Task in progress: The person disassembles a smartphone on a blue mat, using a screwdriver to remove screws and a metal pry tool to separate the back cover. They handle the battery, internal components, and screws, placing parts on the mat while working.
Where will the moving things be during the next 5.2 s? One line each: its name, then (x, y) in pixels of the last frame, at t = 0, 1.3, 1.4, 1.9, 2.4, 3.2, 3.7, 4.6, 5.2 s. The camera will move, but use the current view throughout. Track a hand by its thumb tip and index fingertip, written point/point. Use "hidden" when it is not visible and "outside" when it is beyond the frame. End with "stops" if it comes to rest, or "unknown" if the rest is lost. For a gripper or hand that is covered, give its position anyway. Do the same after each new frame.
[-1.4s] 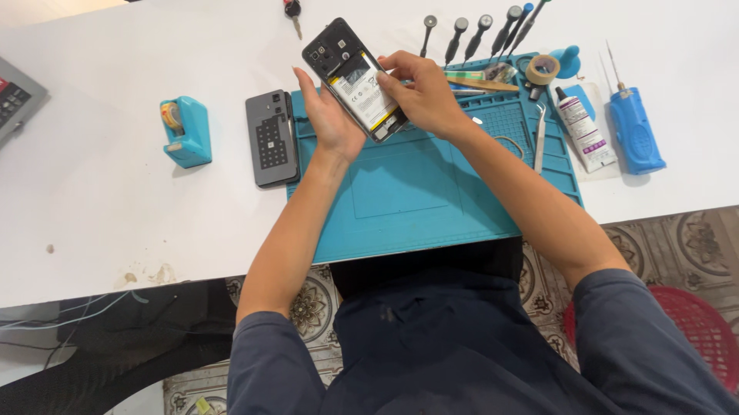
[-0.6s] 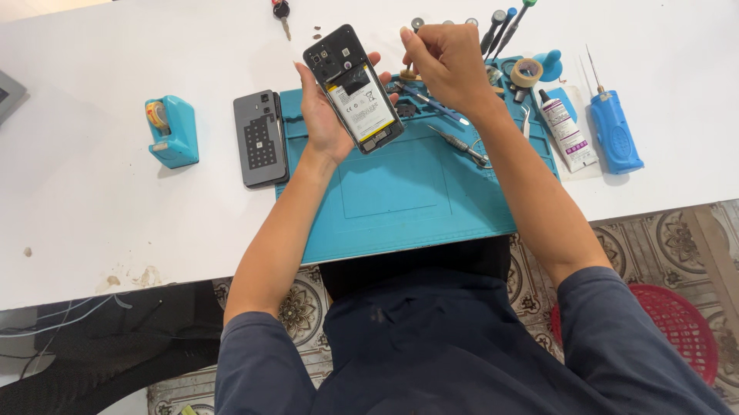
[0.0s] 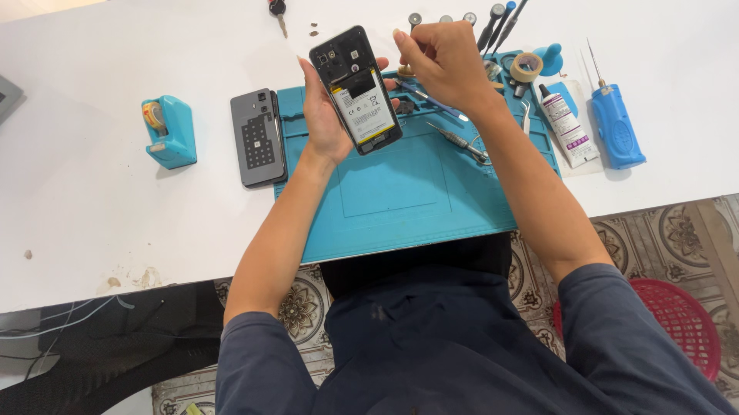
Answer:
opened smartphone with exposed battery: (356, 90) (380, 134) (380, 139) (376, 142) (377, 146) (379, 145) (379, 145) (347, 119) (343, 110)
dark precision screwdriver with silver tip: (461, 142) (453, 113) (448, 107) (442, 113) (425, 114) (437, 118) (427, 115) (417, 93) (367, 58)
left hand: (300, 63)/(368, 50) (373, 78)/(410, 92) (377, 81)/(414, 103) (376, 86)/(414, 107) (381, 89)/(411, 121) (384, 88)/(406, 140) (384, 87)/(406, 140) (340, 62)/(382, 82) (328, 50)/(376, 78)
right hand: (397, 35)/(410, 62) (460, 118)/(464, 113) (452, 108)/(458, 104) (442, 114)/(447, 113) (428, 110)/(444, 121) (435, 130)/(445, 107) (431, 115)/(448, 113) (411, 106)/(421, 95) (363, 61)/(374, 69)

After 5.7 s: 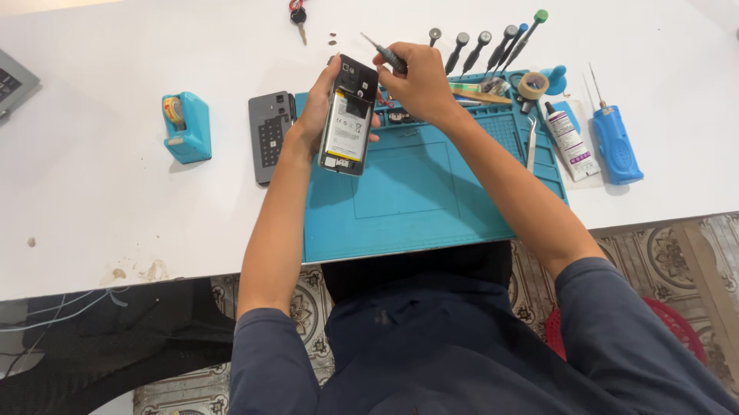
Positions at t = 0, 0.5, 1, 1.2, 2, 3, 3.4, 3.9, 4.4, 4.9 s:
opened smartphone with exposed battery: (349, 114) (345, 115) (272, 77) (268, 78) (298, 81) (380, 116) (371, 116) (377, 122) (383, 133) (393, 131)
phone midframe with black camera cover: hidden hidden hidden hidden hidden (381, 110) (374, 113) (377, 115) (384, 125) (402, 125)
dark precision screwdriver with silver tip: (389, 56) (378, 72) (352, 131) (349, 133) (452, 114) (486, 135) stops
left hand: (334, 59)/(375, 88) (333, 55)/(374, 86) (210, 43)/(268, 25) (204, 49)/(259, 27) (244, 57)/(290, 27) (337, 79)/(384, 88) (324, 79)/(380, 97) (326, 77)/(390, 94) (341, 77)/(402, 99) (352, 76)/(399, 90)
right hand: (379, 66)/(378, 61) (366, 75)/(371, 72) (357, 139)/(353, 127) (356, 139)/(349, 129) (458, 112)/(467, 98) (380, 150)/(397, 102) (369, 155)/(387, 96) (388, 92)/(392, 100) (400, 82)/(398, 89) (386, 102)/(391, 68)

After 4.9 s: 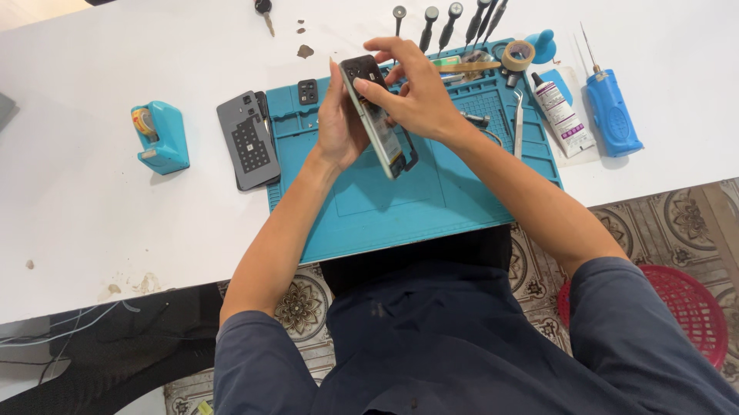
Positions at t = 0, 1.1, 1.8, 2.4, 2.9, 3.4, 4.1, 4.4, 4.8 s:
opened smartphone with exposed battery: (376, 119) (364, 119) (288, 100) (300, 115) (300, 117) (302, 116) (298, 114) (287, 109) (288, 112)
phone midframe with black camera cover: (383, 112) (404, 70) (362, 174) (372, 177) stops
left hand: (327, 65)/(379, 74) (320, 69)/(354, 68) (218, 68)/(263, 53) (233, 85)/(273, 92) (236, 90)/(276, 92) (232, 85)/(270, 86) (235, 84)/(271, 83) (218, 69)/(274, 59) (215, 65)/(280, 57)
right hand: (365, 89)/(367, 52) (379, 75)/(373, 46) (363, 158)/(349, 126) (356, 155)/(337, 135) (346, 158)/(340, 144) (347, 158)/(344, 145) (347, 154)/(334, 131) (330, 178)/(336, 142) (328, 180)/(328, 143)

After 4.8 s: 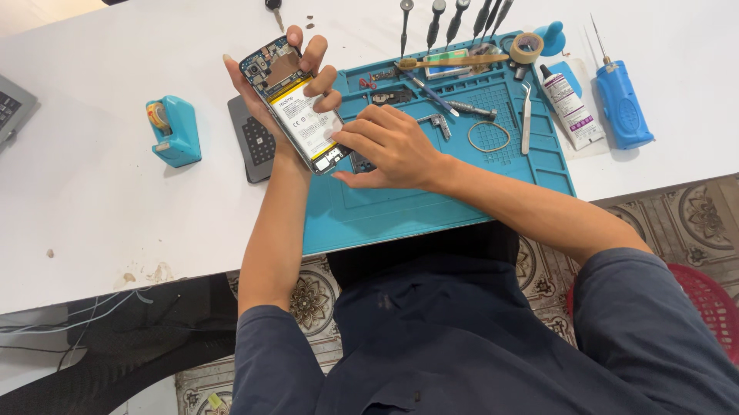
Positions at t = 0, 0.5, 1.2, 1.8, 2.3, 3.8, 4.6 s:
opened smartphone with exposed battery: (297, 106) (303, 104) (311, 92) (332, 105) (312, 97) (317, 99) (316, 91)
thin silver phone side strip: hidden hidden (324, 103) (348, 99) (363, 88) (371, 77) (417, 160)
left hand: (226, 59)/(289, 51) (236, 59)/(294, 57) (269, 61)/(290, 50) (292, 66)/(314, 46) (268, 63)/(309, 40) (273, 60)/(319, 44) (273, 58)/(320, 45)
right hand: (336, 174)/(336, 136) (346, 161)/(339, 149) (354, 140)/(340, 116) (365, 127)/(357, 106) (372, 106)/(367, 88) (375, 88)/(383, 79) (451, 162)/(434, 153)

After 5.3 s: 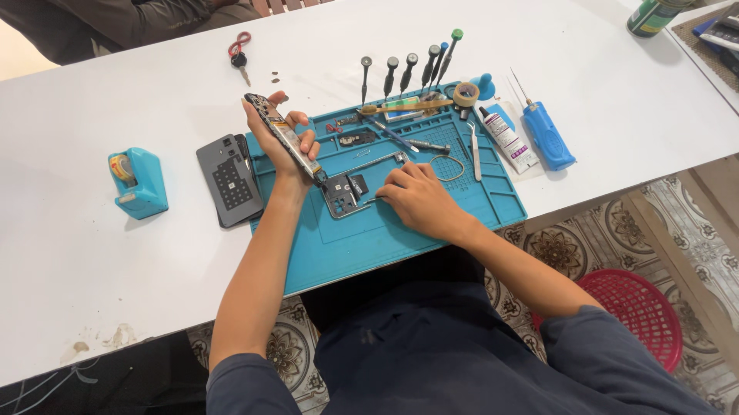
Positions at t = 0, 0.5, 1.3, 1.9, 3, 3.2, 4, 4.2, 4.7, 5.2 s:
thin silver phone side strip: (371, 201) (371, 202) (368, 206) (368, 205) (390, 197) (390, 197) (388, 196) (388, 195) (389, 182) (389, 182)
right hand: (386, 202)/(380, 197) (394, 198)/(380, 195) (396, 201)/(381, 201) (394, 202)/(380, 201) (425, 196)/(425, 185) (423, 196)/(426, 189) (417, 195)/(418, 182) (417, 196)/(420, 180) (384, 218)/(366, 167) (360, 230)/(356, 203)

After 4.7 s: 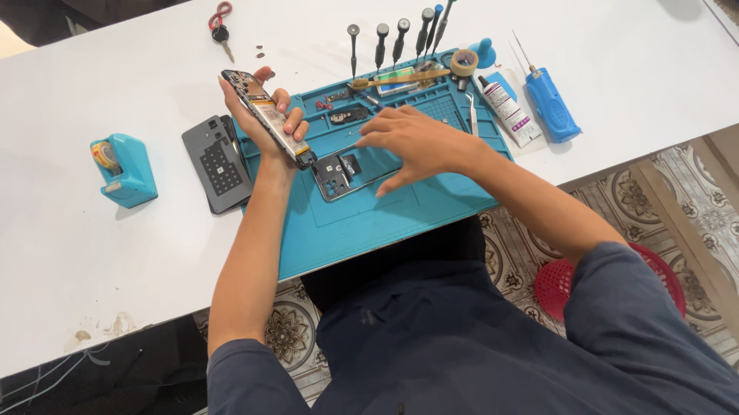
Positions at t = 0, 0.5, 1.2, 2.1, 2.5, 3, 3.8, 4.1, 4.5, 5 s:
opened smartphone with exposed battery: (268, 119) (269, 119) (259, 114) (234, 116) (237, 114) (278, 117) (282, 117) (307, 130) (317, 130) (320, 130)
phone midframe with black camera cover: (356, 167) (345, 171) (356, 166) (355, 147) (363, 144) stops
blue pry tool: (371, 100) (371, 100) (371, 100) (371, 100) hidden hidden (373, 101) (386, 92) (391, 69) (375, 55)
left hand: (217, 86)/(269, 68) (218, 87)/(270, 69) (205, 85)/(258, 60) (168, 90)/(222, 56) (177, 85)/(230, 51) (230, 72)/(290, 45) (245, 71)/(287, 47) (274, 80)/(319, 67) (333, 115)/(333, 80) (336, 113)/(338, 86)
right hand: (382, 197)/(362, 145) (358, 209)/(352, 182) (369, 193)/(369, 186) (364, 169)/(371, 162) (342, 121)/(356, 115) (329, 126)/(337, 110) (376, 106)/(380, 103) (382, 96)/(382, 87) (386, 93)/(373, 69) (362, 72)/(353, 67)

